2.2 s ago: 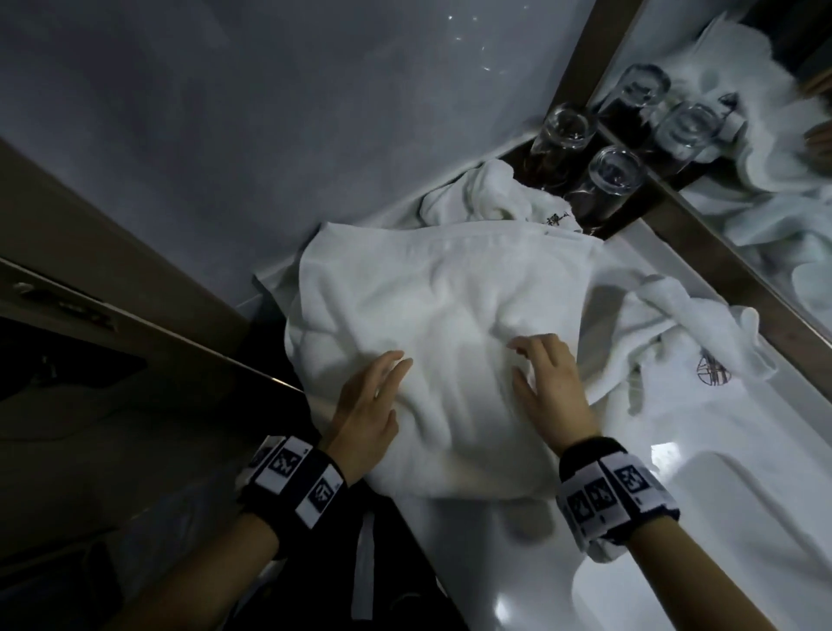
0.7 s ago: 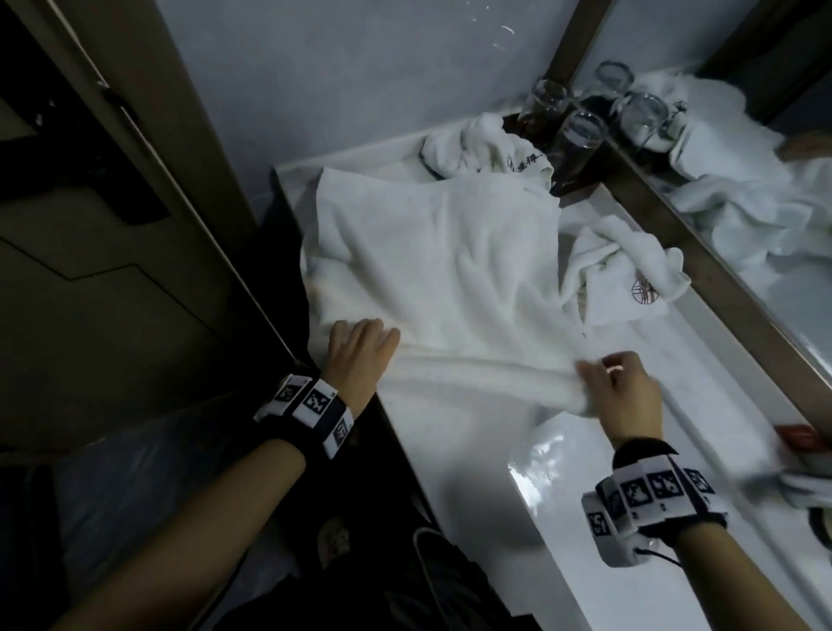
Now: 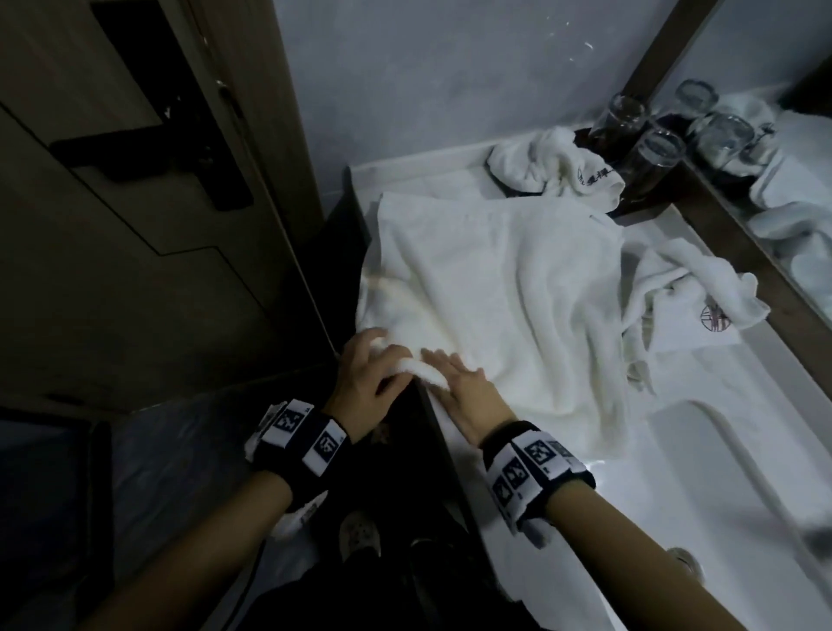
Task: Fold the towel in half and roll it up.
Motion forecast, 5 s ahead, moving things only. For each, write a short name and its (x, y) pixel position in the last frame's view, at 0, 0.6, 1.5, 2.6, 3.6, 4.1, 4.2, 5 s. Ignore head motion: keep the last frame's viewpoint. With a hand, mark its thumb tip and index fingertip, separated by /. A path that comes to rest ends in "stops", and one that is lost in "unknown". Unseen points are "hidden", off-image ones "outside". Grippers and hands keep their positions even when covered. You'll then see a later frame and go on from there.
large white towel: (494, 312) (490, 311) (486, 311) (492, 316) (484, 299) (483, 289) (481, 290) (488, 293)
left hand: (403, 376)/(406, 358) (352, 342)/(352, 348) (321, 356)/(311, 358) (392, 213)/(403, 204) (410, 195)/(407, 187) (410, 173)/(398, 171) (406, 167)/(399, 164) (368, 192)/(385, 191)
right hand: (425, 381)/(422, 346) (427, 409)/(433, 359) (521, 406)/(517, 373) (483, 230)/(477, 207) (498, 211)/(504, 213) (510, 206)/(515, 214) (505, 203)/(513, 206) (503, 174)/(518, 208)

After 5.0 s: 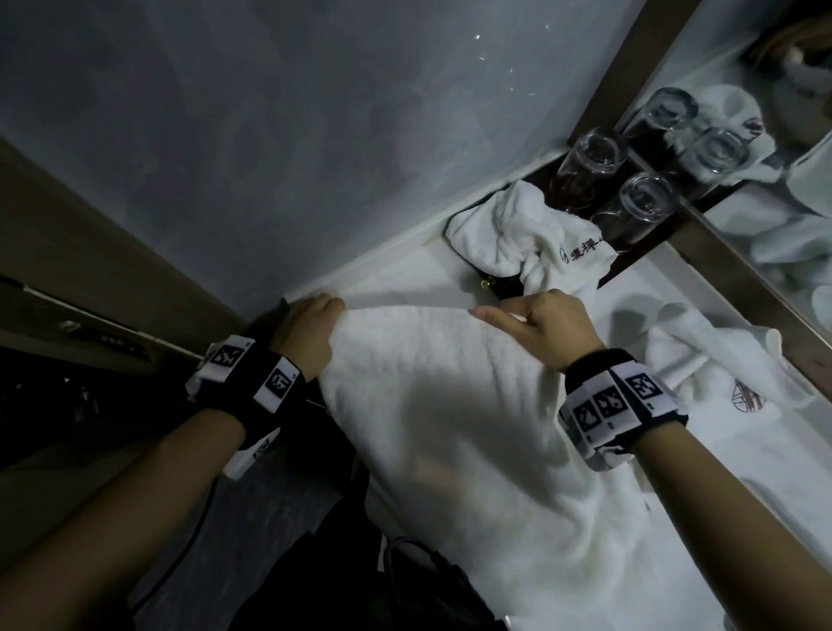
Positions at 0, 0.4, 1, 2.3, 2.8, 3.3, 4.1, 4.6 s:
large white towel: (491, 449) (500, 448) (504, 428) (486, 393) (483, 403) (490, 413) (485, 527) (545, 521)
left hand: (315, 333)/(335, 320) (493, 338)/(480, 332) (439, 311)/(435, 321) (351, 259)/(355, 255) (354, 295)/(345, 292) (357, 306)/(347, 303) (329, 443)/(299, 393) (340, 410)/(340, 398)
right hand: (477, 310)/(501, 324) (474, 315)/(479, 315) (554, 311)/(560, 321) (639, 282)/(649, 276) (600, 281)/(626, 289) (605, 328)/(637, 305) (621, 432)/(593, 346) (742, 380)/(720, 317)

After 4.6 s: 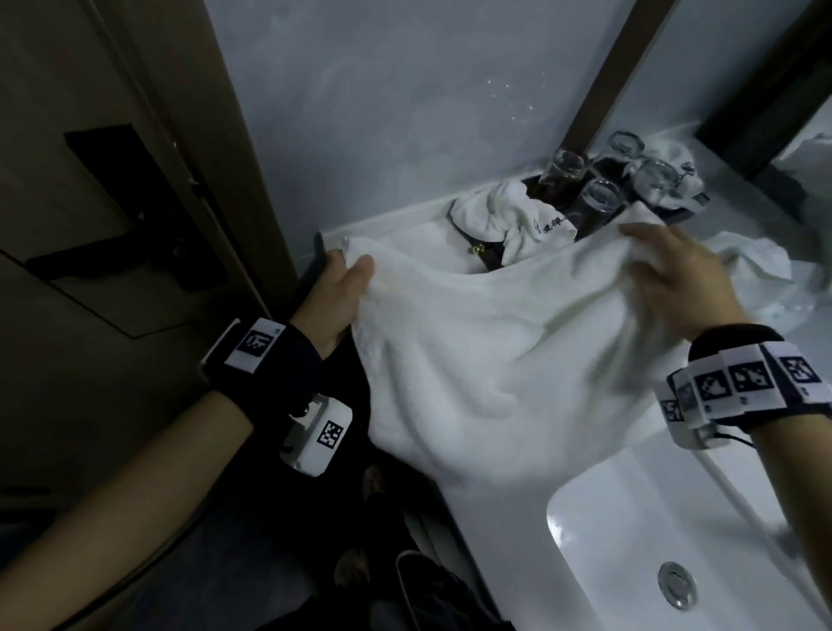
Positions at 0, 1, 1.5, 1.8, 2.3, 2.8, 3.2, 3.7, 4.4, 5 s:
large white towel: (501, 364) (479, 327) (486, 337) (488, 337) (474, 340) (468, 379) (461, 339) (448, 334) (449, 338) (460, 338)
left hand: (368, 255)/(367, 254) (481, 433)/(475, 395) (467, 454)/(467, 426) (442, 434)/(459, 388) (393, 422)/(415, 398) (335, 393)/(330, 416) (343, 298)/(343, 292) (340, 293)/(344, 289) (444, 407)/(433, 338) (352, 281)/(361, 272)
right hand: (639, 271)/(626, 229) (489, 384)/(477, 360) (476, 464)/(481, 388) (514, 444)/(494, 386) (592, 429)/(590, 408) (611, 387)/(609, 399) (589, 301)/(594, 284) (553, 308)/(545, 297) (524, 320)/(557, 318) (537, 365)/(566, 332)

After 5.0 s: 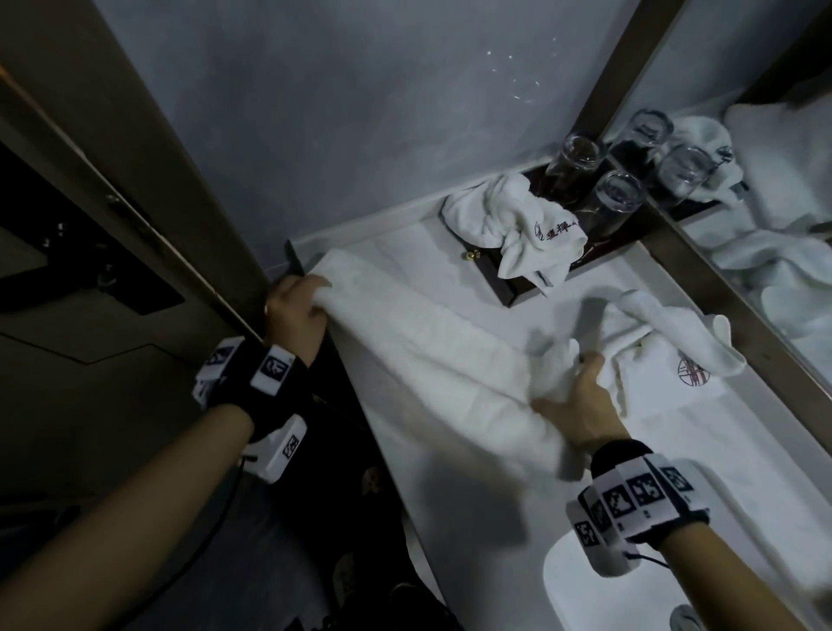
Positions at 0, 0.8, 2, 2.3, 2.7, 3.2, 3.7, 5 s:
large white towel: (445, 368) (449, 341) (447, 402) (447, 400) (447, 397) (448, 402) (453, 408) (456, 425)
left hand: (317, 305)/(330, 291) (386, 283)/(382, 262) (343, 379)/(318, 343) (321, 389)/(326, 362) (336, 352)/(338, 357) (314, 342)/(330, 339) (340, 353)/(326, 324) (447, 469)/(474, 424)
right hand: (535, 399)/(571, 359) (558, 377)/(559, 345) (458, 443)/(464, 453) (361, 378)/(384, 346) (380, 373)/(382, 355) (373, 409)/(374, 406) (356, 412)/(380, 369) (479, 512)/(477, 464)

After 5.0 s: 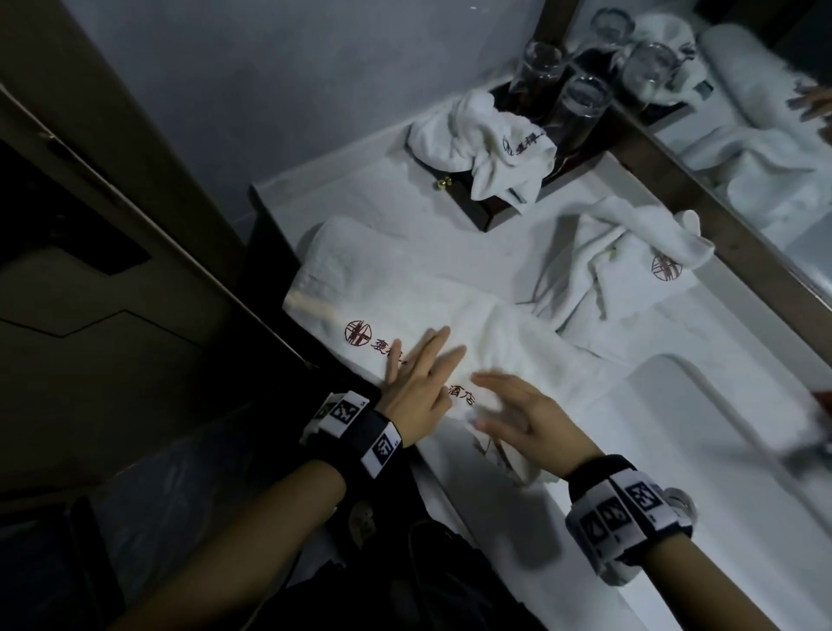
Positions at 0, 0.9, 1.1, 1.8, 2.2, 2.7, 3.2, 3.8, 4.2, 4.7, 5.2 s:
large white towel: (445, 345) (451, 345) (452, 345) (461, 354) (444, 351) (440, 339) (442, 335) (444, 338) (440, 342) (445, 347) (447, 348)
left hand: (441, 388)/(462, 342) (474, 414)/(500, 353) (514, 400)/(524, 331) (446, 305)/(435, 260) (380, 283)/(346, 235) (367, 237)/(361, 237) (356, 221)/(352, 221) (327, 305)/(328, 283) (333, 276)/(327, 267) (369, 223)/(360, 250) (370, 226)/(357, 229)
right hand: (475, 417)/(469, 377) (571, 370)/(606, 358) (592, 363)/(604, 368) (586, 404)/(610, 412) (560, 356)/(593, 323) (404, 335)/(424, 277) (409, 346)/(429, 285) (413, 345)/(438, 283) (427, 350)/(445, 295) (467, 356)/(489, 306) (464, 367)/(485, 313)

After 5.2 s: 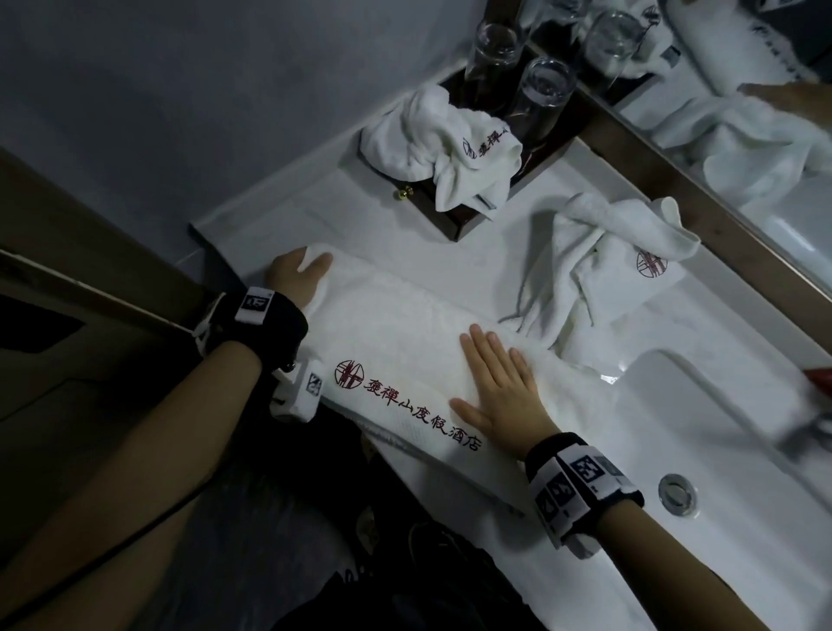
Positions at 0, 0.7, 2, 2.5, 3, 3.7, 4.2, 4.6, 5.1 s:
large white towel: (429, 377) (437, 385) (431, 362) (402, 196) (410, 313) (394, 302) (381, 311) (379, 331) (389, 347)
left hand: (329, 254)/(316, 255) (330, 269)/(307, 270) (317, 306)/(301, 255) (304, 141)/(263, 117) (308, 203)/(321, 202) (295, 215)/(285, 162) (450, 431)/(431, 355) (425, 455)/(435, 391) (394, 503)/(398, 441)
right hand: (450, 396)/(465, 336) (584, 391)/(606, 418) (521, 416)/(530, 399) (532, 352)/(520, 346) (560, 429)/(519, 443) (548, 348)/(498, 318) (513, 390)/(470, 361) (491, 424)/(450, 401) (539, 436)/(460, 402)

